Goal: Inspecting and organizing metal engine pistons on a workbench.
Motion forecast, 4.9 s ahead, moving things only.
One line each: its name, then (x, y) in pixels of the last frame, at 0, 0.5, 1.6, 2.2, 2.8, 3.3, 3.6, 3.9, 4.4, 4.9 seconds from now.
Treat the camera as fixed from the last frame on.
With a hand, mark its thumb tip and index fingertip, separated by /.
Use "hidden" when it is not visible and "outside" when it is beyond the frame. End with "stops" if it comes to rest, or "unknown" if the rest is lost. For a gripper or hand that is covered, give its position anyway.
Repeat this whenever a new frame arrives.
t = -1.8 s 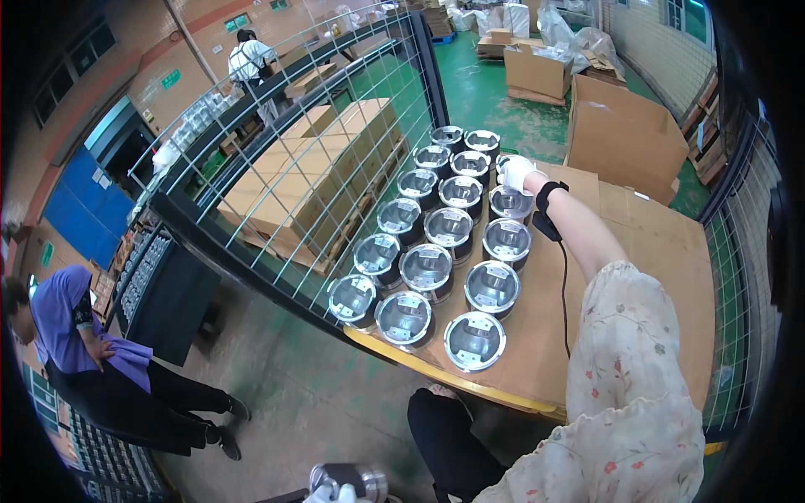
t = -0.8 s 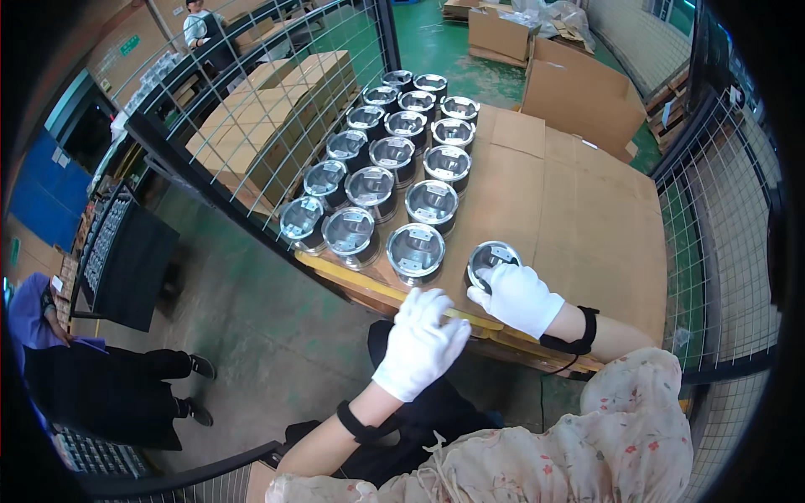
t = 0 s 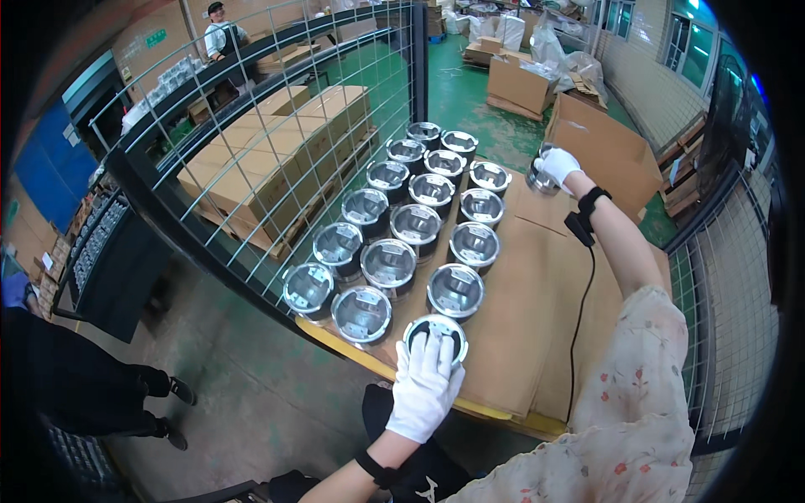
metal piston with dark skirt: (545, 174) (493, 148) hidden hidden hidden hidden hidden hidden hidden hidden
left hand: (458, 372)/(448, 339) (463, 379)/(453, 346) (430, 420)/(419, 392) outside outside outside outside outside outside outside
right hand: (538, 164)/(541, 166) (484, 161)/(490, 158) (478, 158)/(474, 149) outside outside outside outside outside outside outside

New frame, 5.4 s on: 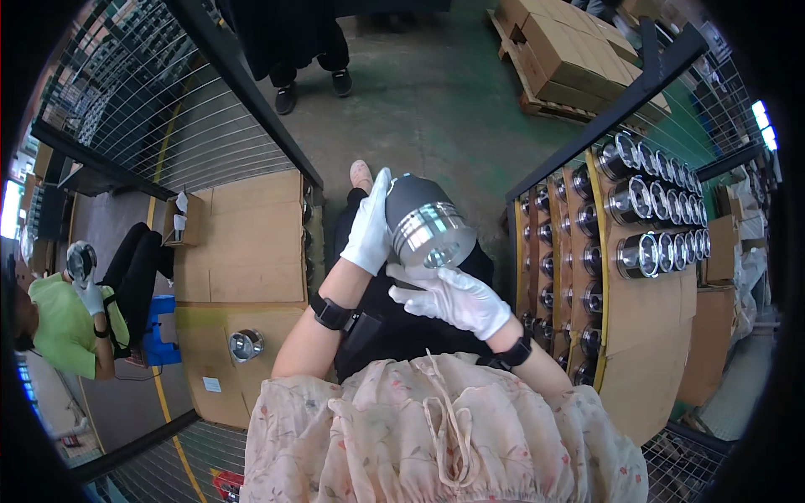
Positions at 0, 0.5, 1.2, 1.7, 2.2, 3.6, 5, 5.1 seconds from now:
metal piston with dark skirt: (426, 223) (448, 229) (393, 246) (456, 274) (521, 280) (654, 299) stops
left hand: (386, 170)/(415, 179) (388, 214)/(392, 194) (372, 218)/(408, 206) (455, 304)/(425, 225) (474, 310)/(464, 235) (390, 262)/(382, 247) (402, 260)/(395, 246) (400, 262)/(393, 247)
right hand: (445, 267)/(406, 259) (451, 240)/(422, 234) (424, 277)/(438, 212) (476, 221)/(438, 209) (456, 305)/(461, 305) (626, 248)/(629, 241) (651, 237)/(649, 237) (657, 235)/(653, 236)

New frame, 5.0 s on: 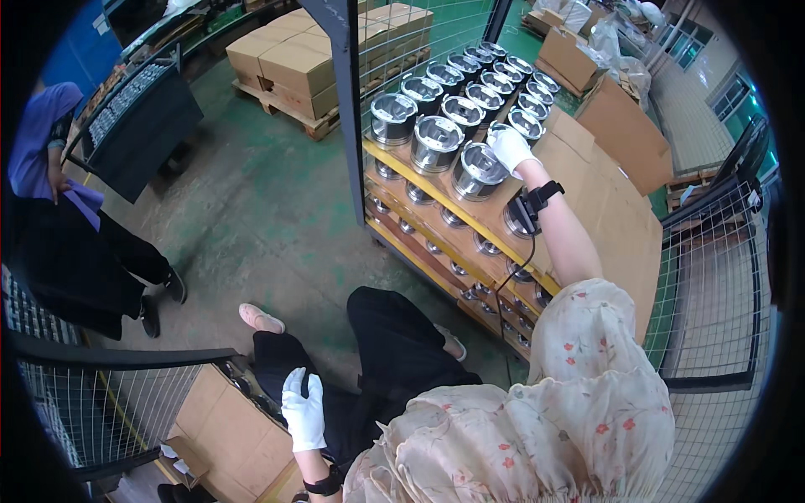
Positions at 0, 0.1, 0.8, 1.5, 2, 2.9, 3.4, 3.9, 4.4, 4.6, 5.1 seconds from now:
metal piston with dark skirt: (521, 216) (521, 216) (521, 216) (521, 216) (527, 210) (520, 206) (526, 201) stops
left hand: (313, 379)/(301, 372) (313, 381)/(301, 374) (315, 379)/(305, 375) (320, 379)/(310, 374) (313, 383)/(302, 378) (310, 386)/(298, 380) (299, 404)/(290, 401) (300, 395)/(289, 391) (291, 413)/(281, 410) (299, 443)/(296, 442) (381, 488)/(384, 491)
right hand: (489, 140)/(488, 140) (492, 132)/(491, 135) (506, 119)/(508, 122) (526, 151)/(533, 159) (514, 207)/(520, 202) (500, 197)/(507, 199) (465, 174)/(468, 165) (476, 183)/(483, 162) (503, 193)/(497, 189) (499, 166)/(510, 151) (309, 333)/(291, 313)

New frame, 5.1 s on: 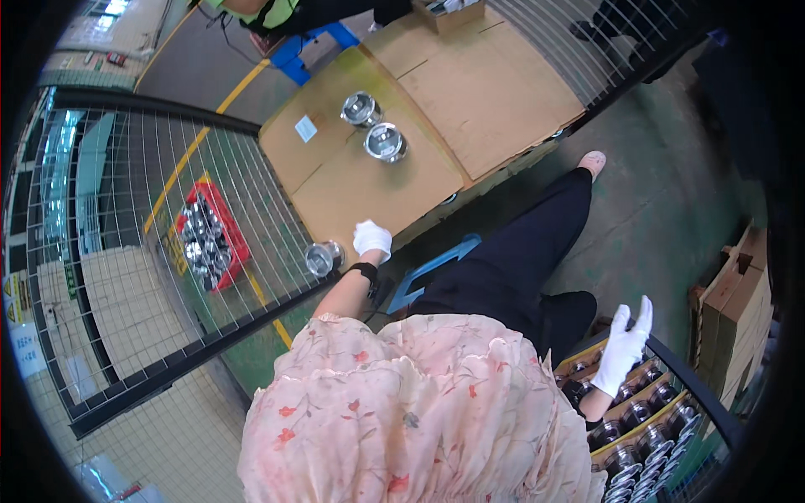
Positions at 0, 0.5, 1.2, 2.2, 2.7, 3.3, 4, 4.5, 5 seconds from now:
metal piston with dark skirt: (323, 258) (323, 257) (569, 183) (643, 317) (618, 311) (607, 294) (614, 315) (610, 307) (648, 265)
left hand: (379, 232)/(371, 231) (319, 235)/(323, 242) (534, 143)/(555, 161) (630, 267)/(617, 267) (598, 253)/(601, 273) (601, 257)/(603, 267) (604, 282)/(603, 287) (595, 270)/(600, 281) (643, 209)/(642, 216)
right hand: (627, 309)/(648, 299) (603, 305)/(616, 295) (569, 296)/(579, 283) (636, 323)/(664, 293) (603, 325)/(660, 307) (620, 324)/(639, 298) (615, 328)/(642, 312) (613, 324)/(639, 308) (632, 314)/(638, 301)

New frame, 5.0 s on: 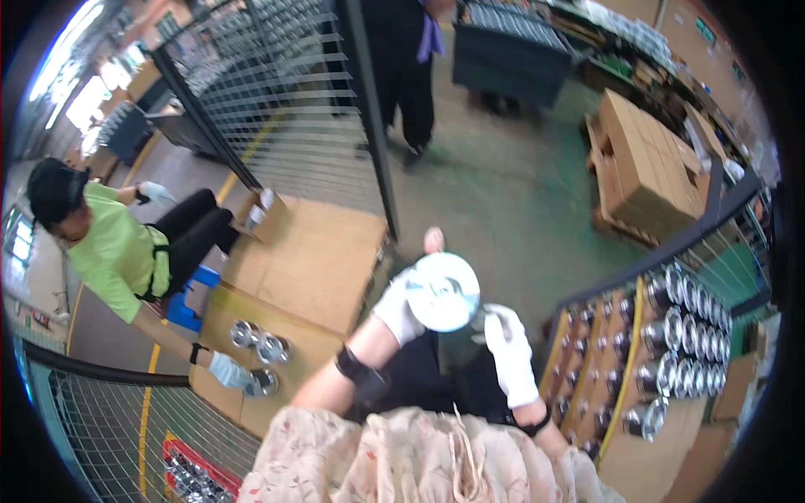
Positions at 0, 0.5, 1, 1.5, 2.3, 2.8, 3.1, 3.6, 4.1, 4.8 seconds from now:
metal piston with dark skirt: (443, 292) (474, 281) (490, 289) (485, 292) (496, 294) (499, 293) (495, 293) (457, 311) (505, 324) (519, 340)
left hand: (438, 258)/(437, 264) (438, 229)/(463, 239) (448, 250)/(462, 251) (449, 288)/(464, 278) (455, 286)/(456, 276) (443, 292)/(444, 279) (448, 293)/(464, 278) (450, 271)/(480, 282) (496, 362)/(475, 287) (507, 359)/(517, 300)
right hand: (488, 323)/(489, 310) (481, 317)/(444, 311) (493, 322)/(468, 299) (498, 322)/(514, 279) (502, 324)/(489, 301) (507, 323)/(480, 305) (501, 319)/(505, 291) (473, 342)/(518, 295) (530, 319)/(505, 292) (562, 320)/(549, 299)

